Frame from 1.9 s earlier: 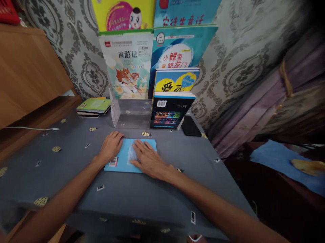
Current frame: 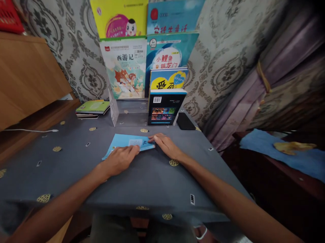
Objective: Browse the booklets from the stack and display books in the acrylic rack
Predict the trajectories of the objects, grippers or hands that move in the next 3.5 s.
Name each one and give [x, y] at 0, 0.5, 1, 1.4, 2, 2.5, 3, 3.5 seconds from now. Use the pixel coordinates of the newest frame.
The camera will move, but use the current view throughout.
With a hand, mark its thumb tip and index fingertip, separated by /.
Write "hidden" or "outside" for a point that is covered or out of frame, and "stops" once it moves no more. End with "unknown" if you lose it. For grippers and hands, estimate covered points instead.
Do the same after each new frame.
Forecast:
light blue booklet: [129, 145] [131, 153] [132, 158] [132, 159] [138, 158] [141, 155] stops
left hand: [135, 153]/[137, 152] [134, 171]/[132, 168] [131, 173]/[135, 165] [121, 158]/[125, 148] [132, 147]/[138, 139] [131, 133]/[138, 129] [130, 133]/[134, 135] [136, 138]/[140, 135]
right hand: [152, 136]/[146, 143] [144, 147]/[143, 152] [114, 144]/[110, 140] [121, 141]/[118, 135] [137, 150]/[137, 140] [134, 158]/[132, 148] [137, 148]/[135, 138] [154, 144]/[150, 136]

